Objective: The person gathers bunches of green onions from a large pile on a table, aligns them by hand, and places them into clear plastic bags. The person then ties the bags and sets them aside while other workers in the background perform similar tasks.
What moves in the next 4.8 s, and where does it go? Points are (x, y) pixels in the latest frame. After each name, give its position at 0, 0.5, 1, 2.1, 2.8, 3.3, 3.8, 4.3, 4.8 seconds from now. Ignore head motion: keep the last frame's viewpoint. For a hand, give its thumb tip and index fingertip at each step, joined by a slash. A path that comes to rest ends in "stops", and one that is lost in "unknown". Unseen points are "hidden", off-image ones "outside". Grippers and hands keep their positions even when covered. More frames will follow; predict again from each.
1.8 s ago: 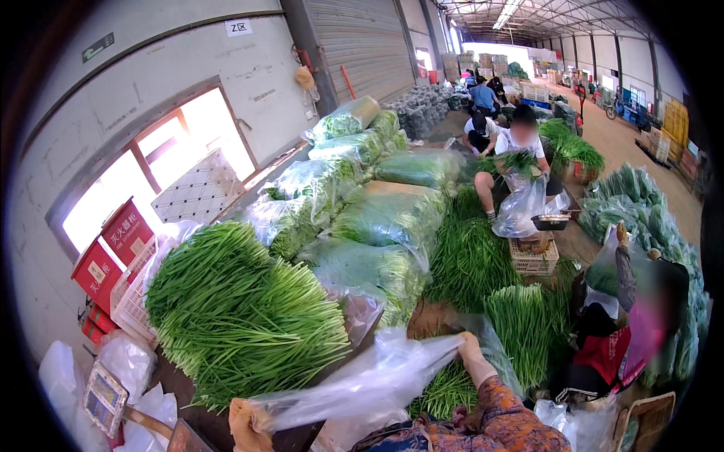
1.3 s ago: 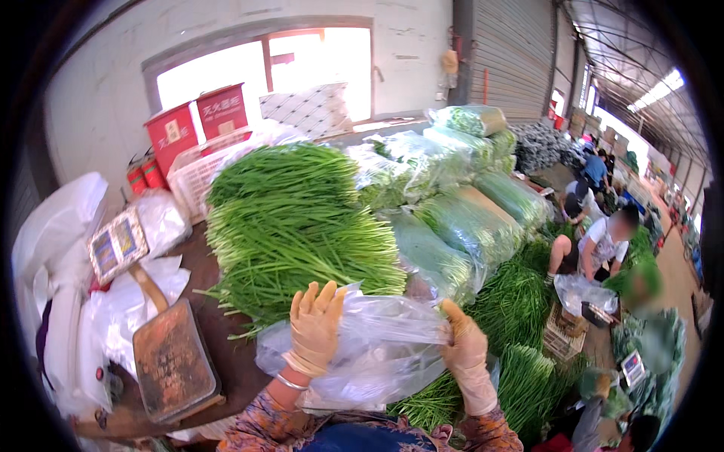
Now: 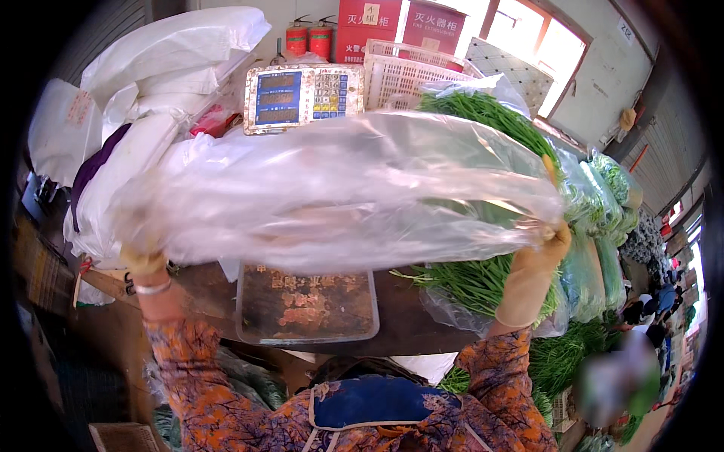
clear plastic bag: (345, 192) (292, 261) (335, 265) stops
bunch of green onions: hidden (474, 258) (488, 255) (488, 289) (483, 308) (483, 315) (485, 313) (482, 317) (479, 309)
left hand: (148, 233)/(142, 209) (171, 295)/(176, 284) (289, 269)/(289, 245) (480, 343)/(480, 338) (493, 352)/(493, 344) (481, 355)/(488, 351) (486, 354)/(487, 350) (479, 347)/(487, 349) (460, 342)/(479, 341)
right hand: (548, 211)/(540, 194) (429, 263)/(446, 239) (539, 281)/(545, 277) (545, 316)/(554, 301) (506, 350)/(509, 335) (522, 356)/(532, 339) (492, 351)/(497, 345) (519, 363)/(517, 360) (473, 369)/(486, 346)

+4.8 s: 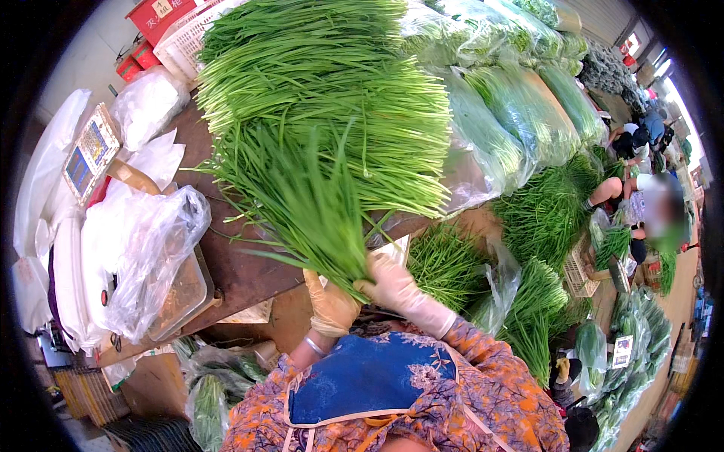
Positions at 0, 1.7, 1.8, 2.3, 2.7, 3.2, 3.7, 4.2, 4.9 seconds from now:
bunch of green onions: (317, 215) (292, 207) (290, 204) (297, 202) (299, 213) (293, 212) (297, 214) (298, 215) (298, 220)
left hand: (303, 266)/(346, 249) (331, 261)/(354, 255) (333, 261)/(348, 257) (319, 256)/(348, 245) (334, 264)/(344, 253) (331, 262)/(349, 252) (342, 264)/(352, 258) (343, 262)/(357, 255) (324, 257)/(349, 248)
right hand: (359, 285)/(369, 250) (379, 245)/(373, 243) (414, 248)/(407, 251) (350, 276)/(361, 258) (384, 239)/(377, 241) (380, 195)/(382, 196) (411, 151)/(413, 142) (352, 255)/(365, 247) (427, 259)/(427, 253)

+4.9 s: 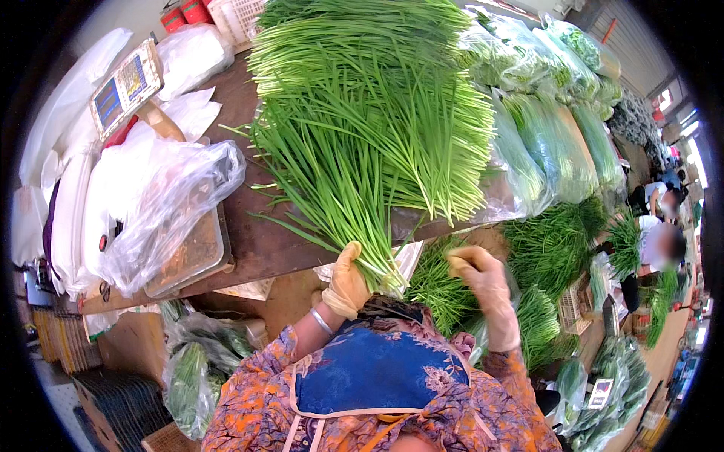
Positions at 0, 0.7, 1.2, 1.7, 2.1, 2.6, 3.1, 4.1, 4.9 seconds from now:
clear plastic bag: (173, 212) (173, 212) (173, 212) (173, 212) (173, 212) (173, 212) (173, 212) (173, 212) (208, 185)
bunch of green onions: (337, 198) (337, 197) (351, 194) (353, 199) (346, 200) (339, 172) (336, 164) (312, 95) (115, 308)
left hand: (357, 241)/(381, 237) (378, 249)/(385, 247) (384, 246)/(389, 241) (389, 243)/(392, 243) (380, 242)/(389, 241) (369, 231)/(382, 225) (366, 229)/(384, 231) (283, 308)/(285, 269) (129, 263)/(133, 257)
right hand: (457, 263)/(456, 258) (471, 294)/(473, 292) (405, 277)/(405, 267) (404, 288)/(415, 282) (447, 292)/(444, 297) (425, 211)/(454, 199) (389, 258)/(386, 236) (349, 76)/(315, 59) (153, 248)/(140, 238)

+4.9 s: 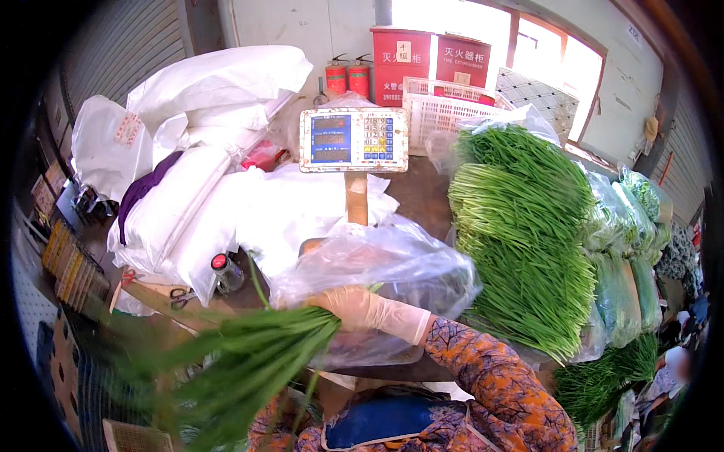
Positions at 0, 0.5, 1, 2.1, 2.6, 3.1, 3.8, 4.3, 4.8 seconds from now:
clear plastic bag: (379, 277) (363, 276) (383, 288) (377, 303) stops
bunch of green onions: (249, 356) (334, 290) (374, 298) stops
bunch of green onions: hidden hidden (519, 317) (519, 317) (518, 329) (612, 264) (554, 298) (537, 296) (531, 305)
left hand: (267, 310)/(270, 305) (263, 314)/(242, 293) (311, 322)/(295, 295) (506, 394)/(512, 386) (493, 393)/(500, 385) (513, 388)/(515, 380) (548, 347)/(538, 346) (536, 335)/(534, 337) (525, 336)/(531, 345)
right hand: (331, 319)/(315, 300) (379, 281)/(374, 269) (496, 333)/(503, 317) (541, 371)/(568, 337) (553, 368)/(560, 356) (580, 328)/(584, 320) (560, 349)/(553, 348) (563, 351)/(561, 347) (544, 358)/(560, 344)

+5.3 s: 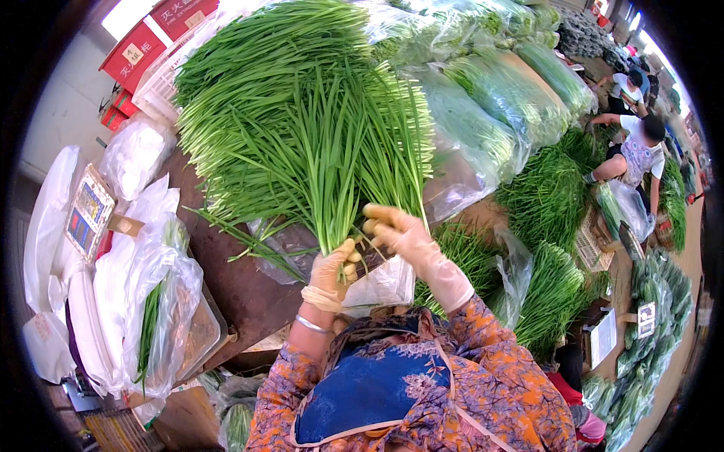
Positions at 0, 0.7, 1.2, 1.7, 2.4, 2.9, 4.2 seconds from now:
bunch of green onions: (330, 181) (243, 218) (242, 226) (254, 233) (246, 228) (233, 233) (335, 211)
left hand: (348, 240)/(354, 237) (257, 274)/(286, 261) (248, 280)/(275, 268) (280, 281)/(301, 274) (290, 284)/(300, 276) (264, 295)/(283, 279) (326, 328)/(341, 328)
right hand: (377, 231)/(372, 210) (345, 268)/(341, 264) (297, 254)/(301, 256) (305, 261)/(298, 247) (416, 306)/(415, 311) (413, 270)/(418, 253) (330, 277)/(315, 262)

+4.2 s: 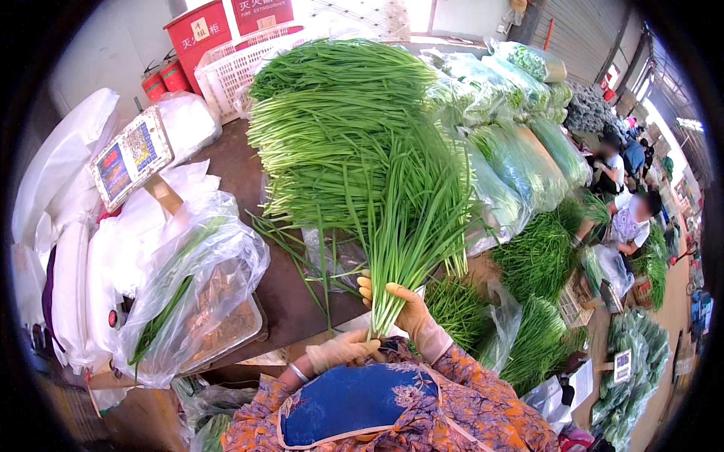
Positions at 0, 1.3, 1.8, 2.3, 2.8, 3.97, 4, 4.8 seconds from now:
clear plastic bag: (195, 288) (166, 315) (177, 272) (185, 259) stops
bunch of green onions: (407, 232) (194, 252) (177, 280) (178, 256) stops
bunch of green onions: (452, 209) (452, 209) (452, 209) (452, 209) (437, 194) (427, 230) (427, 230) (405, 226)
left hand: (376, 334)/(384, 337) (174, 332)/(172, 327) (142, 333)/(115, 317) (140, 323)/(120, 303) (351, 309)/(356, 296) (421, 289)/(427, 285) (419, 288)/(427, 285) (399, 279)/(409, 283)
right hand: (395, 285)/(373, 274) (241, 343)/(224, 336) (218, 217)/(214, 212) (217, 287)/(195, 263) (442, 262)/(467, 238) (433, 284)/(428, 285) (434, 282)/(429, 283) (490, 257)/(482, 250)

